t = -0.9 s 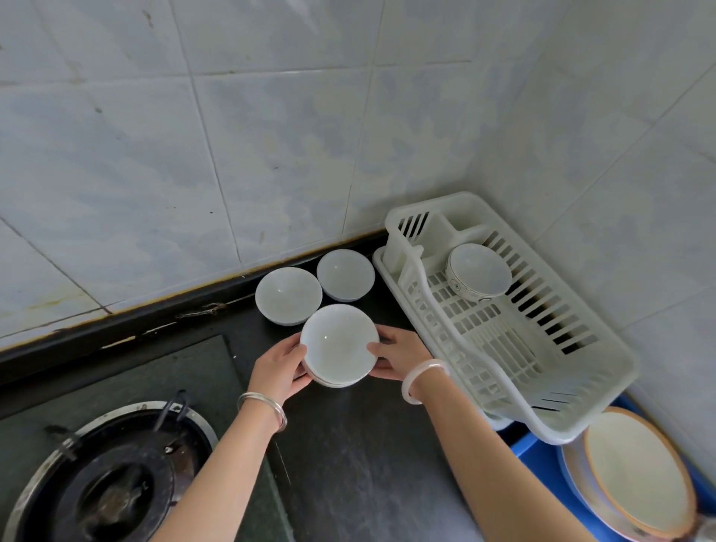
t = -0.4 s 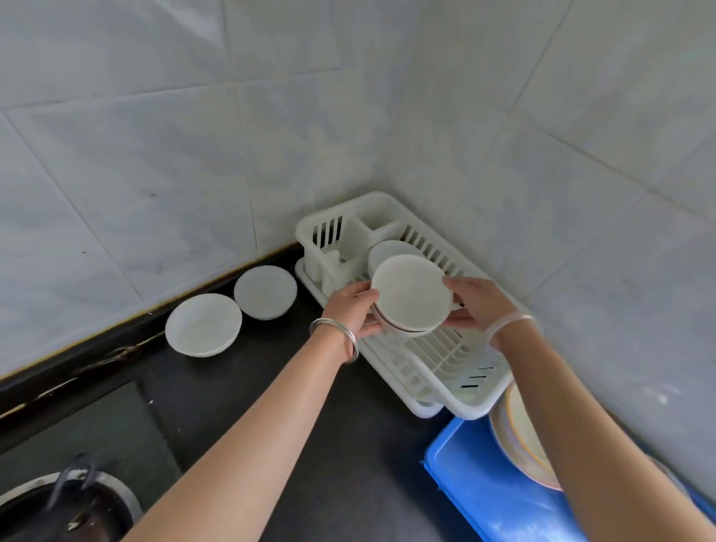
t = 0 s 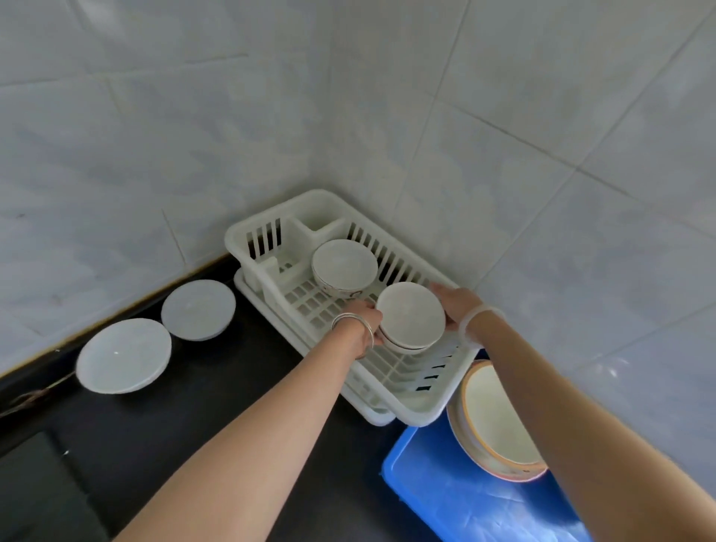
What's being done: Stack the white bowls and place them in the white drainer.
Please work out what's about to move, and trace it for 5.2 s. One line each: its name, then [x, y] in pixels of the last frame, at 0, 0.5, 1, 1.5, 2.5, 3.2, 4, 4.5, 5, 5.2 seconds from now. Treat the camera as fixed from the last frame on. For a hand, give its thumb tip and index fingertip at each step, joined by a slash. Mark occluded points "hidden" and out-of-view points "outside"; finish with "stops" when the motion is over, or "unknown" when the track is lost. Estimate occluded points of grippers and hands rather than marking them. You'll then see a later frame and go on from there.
white bowl: [124, 356] [124, 356] [124, 356] [124, 356] [130, 355] [126, 365] [138, 360] [179, 318] [335, 288] [350, 305]
white bowl: [198, 310] [198, 310] [198, 310] [198, 310] [199, 310] [128, 327] [124, 348] [162, 308] [326, 280] [346, 298]
left hand: [380, 319]/[385, 308] [382, 327]/[384, 319] [384, 321]/[390, 312] [359, 300]/[363, 290] [103, 388]/[74, 363] [72, 374]/[79, 362] [93, 372]/[86, 356] [126, 322]/[122, 301] [295, 273]/[299, 268] [320, 285]/[321, 280]
right hand: [427, 282]/[428, 306] [428, 288]/[431, 309] [426, 301]/[431, 304] [408, 300]/[402, 295] [220, 328]/[234, 312] [166, 327]/[171, 312] [155, 346]/[166, 329] [198, 314]/[207, 289] [352, 298]/[359, 281] [368, 317]/[376, 305]

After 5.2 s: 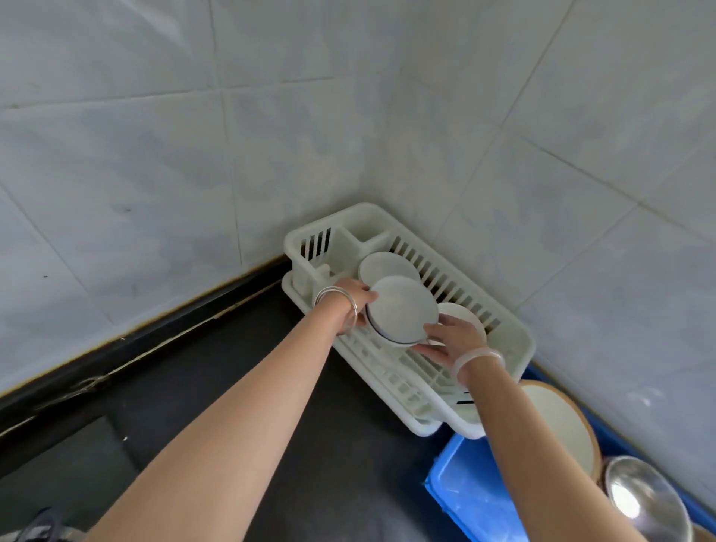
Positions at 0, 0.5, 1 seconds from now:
white bowl: [399, 316] [397, 334] [395, 333]
white bowl: [402, 308] [399, 328] [397, 328]
left hand: [376, 295]/[374, 290] [373, 306]/[376, 310] [370, 309]/[372, 319]
right hand: [420, 329]/[424, 317] [411, 353]/[415, 343] [409, 345]/[409, 343]

